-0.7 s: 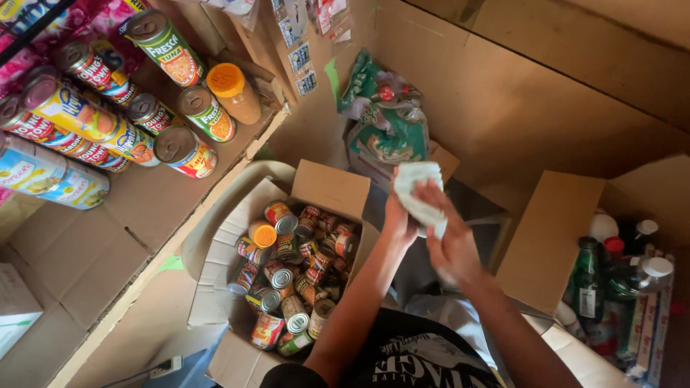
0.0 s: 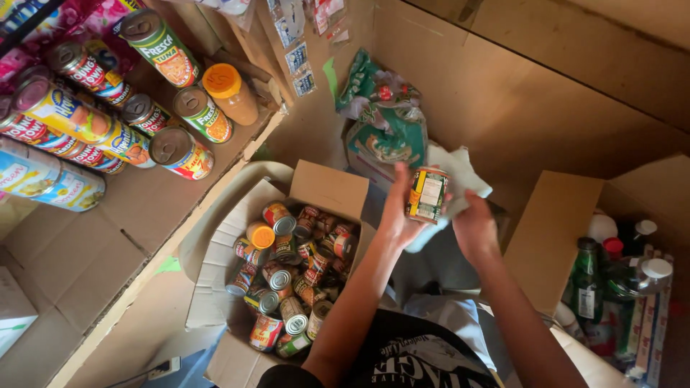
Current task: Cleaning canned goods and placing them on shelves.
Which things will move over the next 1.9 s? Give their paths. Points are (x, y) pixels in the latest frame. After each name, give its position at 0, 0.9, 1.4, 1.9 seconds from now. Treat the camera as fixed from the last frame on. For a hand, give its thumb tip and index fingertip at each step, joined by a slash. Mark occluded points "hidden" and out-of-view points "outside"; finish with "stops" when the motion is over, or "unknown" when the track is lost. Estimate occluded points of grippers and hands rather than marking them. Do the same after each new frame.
small green, red and yellow can: (427, 195) (410, 191) (412, 194) (406, 204)
white cleaning cloth: (456, 181) (434, 176) (443, 162) (417, 185)
left hand: (397, 167)/(436, 169) (392, 168)/(415, 168) (394, 169)/(426, 167) (398, 181)/(412, 177)
right hand: (464, 199)/(453, 190) (440, 201)/(434, 183) (450, 188)/(443, 182) (426, 214)/(432, 177)

